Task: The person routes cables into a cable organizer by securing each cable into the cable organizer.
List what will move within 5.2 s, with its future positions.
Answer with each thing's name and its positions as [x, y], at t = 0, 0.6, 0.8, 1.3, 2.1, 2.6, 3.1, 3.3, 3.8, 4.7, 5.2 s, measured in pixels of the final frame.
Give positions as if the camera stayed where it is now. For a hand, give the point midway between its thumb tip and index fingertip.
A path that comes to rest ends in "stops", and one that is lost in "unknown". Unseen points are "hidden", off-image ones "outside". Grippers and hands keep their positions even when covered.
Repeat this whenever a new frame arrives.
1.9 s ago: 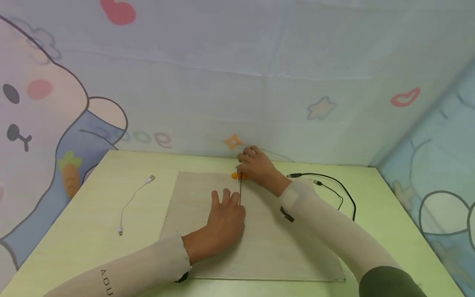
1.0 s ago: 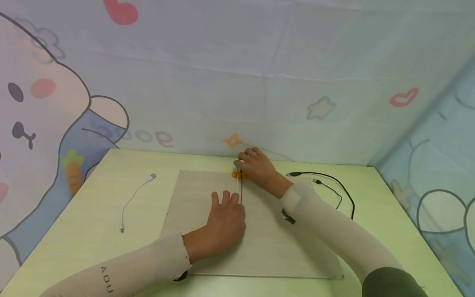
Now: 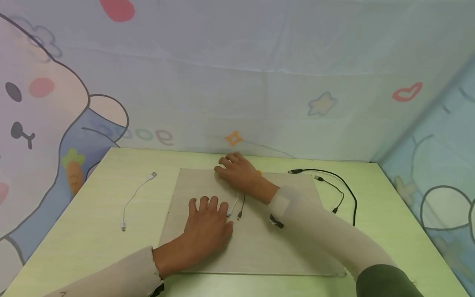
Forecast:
short white USB cable: [133, 196] [133, 196] [133, 196] [133, 196] [133, 196] [133, 196] [133, 196] [133, 196] [133, 196] [142, 198] [146, 199]
left hand: [225, 215] [213, 215] [208, 213] [193, 210] [166, 214] [150, 214] [133, 219] [131, 220] [124, 222] [130, 224] [130, 225]
right hand: [220, 171] [208, 178] [206, 178] [199, 178] [186, 183] [181, 184] [173, 183] [171, 183] [164, 182] [164, 180] [170, 181]

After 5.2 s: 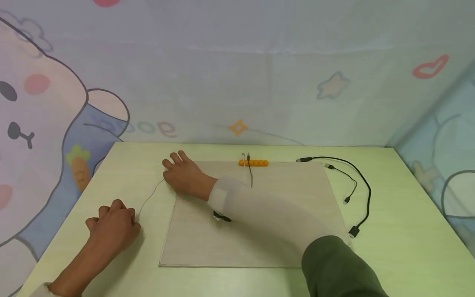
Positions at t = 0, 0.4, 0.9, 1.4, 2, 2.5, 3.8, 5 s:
short white USB cable: [149, 197] [152, 198] [153, 198] [154, 199] [154, 204] [160, 205] [179, 200] [196, 197]
left hand: [137, 221] [138, 221] [138, 221] [139, 222] [145, 223] [150, 224] [176, 225] [193, 223]
right hand: [175, 175] [174, 172] [170, 168] [170, 170] [173, 171] [173, 168] [183, 166] [197, 166]

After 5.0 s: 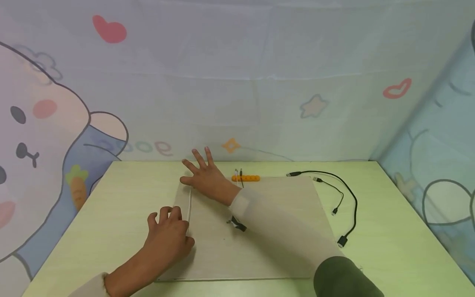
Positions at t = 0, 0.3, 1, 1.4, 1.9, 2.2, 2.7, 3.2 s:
short white USB cable: [190, 206] [195, 204] [203, 201] [207, 201] [214, 199] [219, 198] [225, 197] [231, 195]
left hand: [187, 235] [189, 232] [198, 231] [204, 230] [211, 228] [217, 226] [222, 225] [229, 223]
right hand: [192, 180] [196, 179] [205, 178] [208, 178] [214, 177] [219, 177] [225, 175] [229, 175]

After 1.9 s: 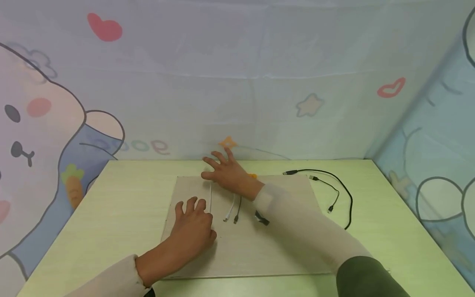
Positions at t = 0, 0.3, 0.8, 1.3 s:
short white USB cable: [211, 198] [216, 197] [222, 196] [228, 194]
left hand: [208, 226] [214, 225] [219, 223] [226, 221]
right hand: [211, 176] [216, 176] [222, 174] [226, 174]

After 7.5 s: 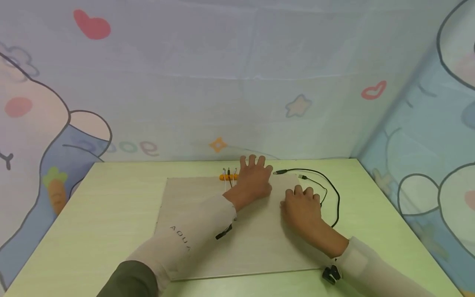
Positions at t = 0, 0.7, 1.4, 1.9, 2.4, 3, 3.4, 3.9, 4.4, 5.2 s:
thin kinked black cable: [322, 186] [322, 186] [322, 186] [322, 186] [322, 186] [324, 186] [324, 184] [323, 184] [311, 187] [290, 191]
left hand: [264, 176] [280, 176] [289, 174] [295, 174] [298, 174] [299, 174] [301, 174] [300, 173] [293, 170] [274, 163]
right hand: [284, 201] [299, 204] [312, 205] [320, 205] [317, 204] [316, 205] [323, 205] [325, 206] [317, 206] [299, 207]

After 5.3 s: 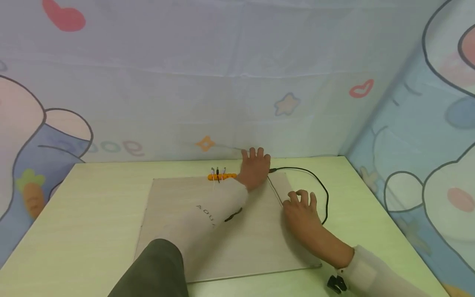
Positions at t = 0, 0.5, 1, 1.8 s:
thin kinked black cable: [275, 191] [262, 190] [253, 189] [242, 187]
left hand: [262, 162] [254, 162] [248, 163] [238, 162]
right hand: [285, 208] [273, 208] [262, 207] [251, 206]

